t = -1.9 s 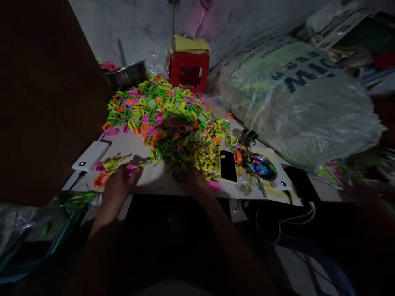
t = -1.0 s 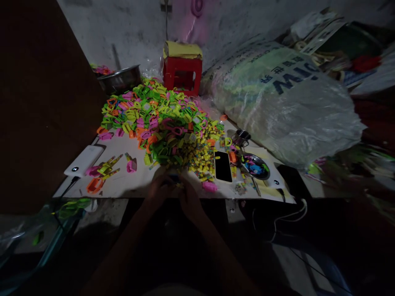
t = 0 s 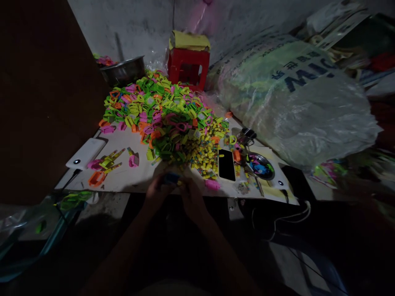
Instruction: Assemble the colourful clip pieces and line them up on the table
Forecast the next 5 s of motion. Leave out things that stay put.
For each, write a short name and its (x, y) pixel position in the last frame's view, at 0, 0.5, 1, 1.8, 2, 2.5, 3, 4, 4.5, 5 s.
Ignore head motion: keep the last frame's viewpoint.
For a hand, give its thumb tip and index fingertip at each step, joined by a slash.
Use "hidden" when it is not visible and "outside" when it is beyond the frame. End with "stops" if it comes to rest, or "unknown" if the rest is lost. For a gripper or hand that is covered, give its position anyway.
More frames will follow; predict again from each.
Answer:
blue clip piece: (172, 178) (175, 190) (173, 194) (129, 170) (122, 167) stops
yellow clip piece: (150, 155) (150, 155) (150, 155) (150, 155) (150, 155) (153, 156) (173, 183) (169, 198) (152, 179) (106, 164)
small yellow insert with metal strip: (180, 183) (186, 188) (185, 193) (140, 169) (137, 164) (134, 166) stops
left hand: (174, 184)/(169, 173) (185, 196)/(180, 183) (185, 199)/(181, 189) (137, 166)/(132, 165) (131, 165)/(121, 161) (158, 156)/(155, 156) (178, 191)/(177, 177) (176, 198)/(175, 188) (158, 179)/(156, 173) (153, 157)/(153, 149)
right hand: (182, 185)/(178, 180) (191, 190)/(187, 186) (189, 199)/(187, 194) (179, 184)/(179, 183) (184, 182)/(182, 182) (176, 194)/(179, 192) (192, 188)/(185, 180) (178, 205)/(182, 203) (169, 192)/(175, 182) (187, 178)/(185, 179)

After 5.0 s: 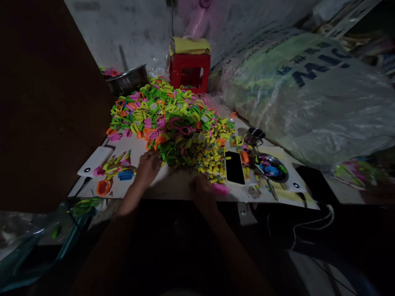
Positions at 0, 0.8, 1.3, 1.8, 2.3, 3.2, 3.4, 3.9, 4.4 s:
green clip piece: (162, 156) (175, 193) (179, 194) (180, 198) (178, 200) (122, 164) (126, 163) (140, 161) (140, 161)
green clip piece: hidden hidden hidden hidden hidden hidden hidden (166, 167) (179, 185)
small yellow insert with metal strip: hidden (188, 194) (187, 206) (198, 199) (192, 200) hidden hidden (148, 156) (148, 156)
left hand: (158, 163)/(158, 155) (180, 192)/(180, 191) (180, 196)/(180, 187) (183, 202)/(180, 181) (183, 206)/(181, 189) (130, 163)/(124, 156) (148, 159)/(145, 152) (171, 167)/(172, 165) (170, 180)/(176, 174)
right hand: (193, 183)/(191, 184) (190, 193)/(186, 191) (189, 206)/(183, 203) (199, 200)/(196, 192) (196, 203)/(194, 201) (181, 177)/(181, 174) (185, 178)/(186, 177) (199, 189)/(197, 180) (198, 202)/(194, 198)

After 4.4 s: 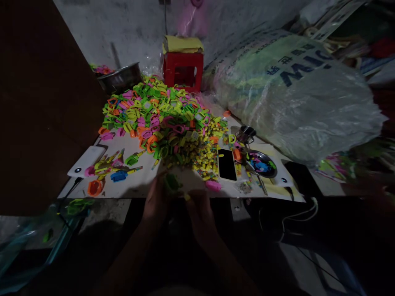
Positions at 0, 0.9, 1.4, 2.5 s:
green clip piece: (172, 183) (171, 193) (152, 187) hidden
left hand: (163, 177)/(169, 172) (176, 195)/(170, 179) (161, 183)/(159, 173) (138, 157)/(133, 149)
right hand: (190, 199)/(186, 195) (186, 198)/(186, 197) (170, 200)/(174, 186) (188, 187)/(184, 183)

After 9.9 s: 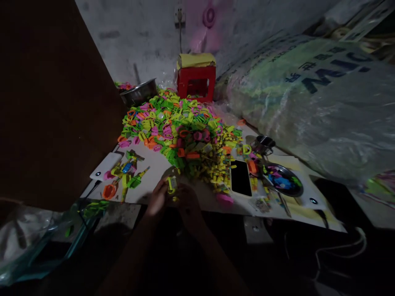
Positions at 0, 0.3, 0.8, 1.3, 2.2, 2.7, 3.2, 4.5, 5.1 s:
yellow clip piece: (172, 184) (177, 188) (171, 191) (173, 194) (134, 174) (131, 177) (127, 180) stops
green clip piece: hidden hidden hidden hidden hidden hidden hidden (176, 199) (176, 207)
small yellow insert with metal strip: (175, 198) (184, 196) (191, 195) (188, 195) (149, 172) hidden hidden hidden hidden
left hand: (170, 181)/(172, 176) (178, 192)/(177, 184) (175, 197)/(174, 184) (178, 201)/(178, 187) (142, 174)/(135, 165) (137, 170)/(132, 165) unknown
right hand: (178, 200)/(175, 194) (185, 199)/(178, 193) (194, 194)/(188, 192) (191, 197)/(190, 196) (175, 202)/(175, 192) unknown

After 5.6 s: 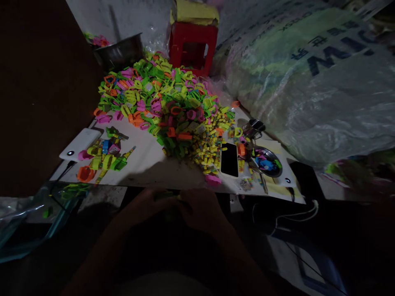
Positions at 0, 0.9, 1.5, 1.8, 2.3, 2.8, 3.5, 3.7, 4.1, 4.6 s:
green clip piece: (164, 196) (129, 143) stops
green clip piece: hidden hidden (156, 146) (165, 167) (159, 173) (162, 179) (153, 176) (120, 154) (114, 150) (114, 150)
green clip piece: hidden hidden hidden hidden hidden hidden hidden hidden (166, 159) (163, 170)
left hand: (175, 198)/(174, 200) (162, 149)/(165, 135) (163, 148)/(161, 143) (161, 167)/(166, 163) (162, 176)/(161, 166) (169, 185)/(164, 170) (156, 178)/(153, 162) (129, 156)/(123, 143) (157, 155)/(156, 147) (168, 169)/(163, 166)
right hand: (176, 201)/(181, 201) (189, 172)/(187, 168) (183, 171)/(180, 165) (177, 173)/(182, 174) (181, 180)/(179, 176) (178, 184)/(176, 180) (167, 186)/(170, 177) (175, 175)/(176, 164) (186, 170)/(184, 168) (179, 176)/(172, 172)

